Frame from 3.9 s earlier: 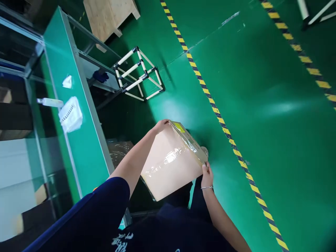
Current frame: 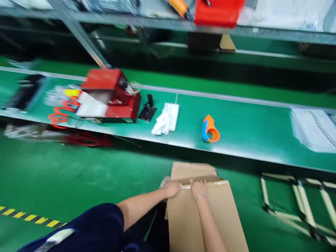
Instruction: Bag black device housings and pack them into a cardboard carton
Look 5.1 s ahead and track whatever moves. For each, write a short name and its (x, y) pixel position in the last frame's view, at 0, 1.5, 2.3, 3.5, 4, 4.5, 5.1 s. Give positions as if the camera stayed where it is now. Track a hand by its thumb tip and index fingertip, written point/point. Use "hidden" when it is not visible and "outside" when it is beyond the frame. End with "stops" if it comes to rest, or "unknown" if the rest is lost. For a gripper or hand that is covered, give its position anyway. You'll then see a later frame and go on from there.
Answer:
sealed cardboard carton: (206, 217) (206, 229) stops
stack of white label sheets: (172, 115) (172, 115) (170, 116) (162, 102) (156, 95) (172, 110) (172, 110)
white carton label: hidden hidden hidden hidden hidden (175, 128) (169, 223)
left hand: (183, 182)/(184, 185) (103, 143)/(111, 140) (155, 129)/(164, 125) (150, 79)/(154, 87) (148, 84)/(151, 92) (162, 107)/(168, 107) (165, 131)/(171, 132)
right hand: (191, 178)/(189, 180) (155, 132)/(161, 128) (172, 121)/(175, 123) (162, 93)/(166, 99) (152, 88)/(152, 94) (175, 134)/(177, 138) (164, 242)/(167, 228)

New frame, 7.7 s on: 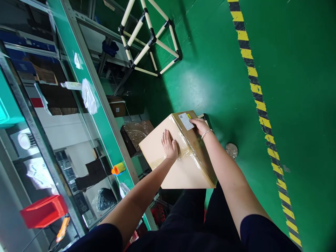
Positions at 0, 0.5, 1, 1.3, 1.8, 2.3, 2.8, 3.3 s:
sealed cardboard carton: (177, 150) (178, 150) (178, 150) (179, 151) (174, 158) (172, 159) (168, 156) (171, 155)

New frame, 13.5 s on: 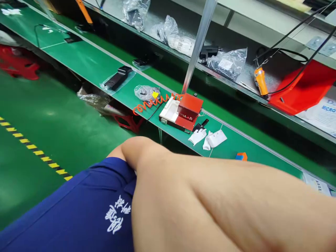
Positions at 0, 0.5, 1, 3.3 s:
stack of white label sheets: (217, 138) (222, 133) (226, 128) (228, 130)
white work glove: (208, 142) (208, 142) (208, 142) (219, 122)

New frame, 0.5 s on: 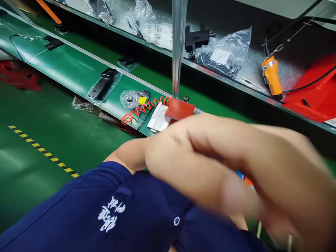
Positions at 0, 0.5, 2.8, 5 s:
stack of white label sheets: (218, 144) (224, 136) (228, 137) (228, 137)
white work glove: (205, 148) (205, 148) (213, 135) hidden

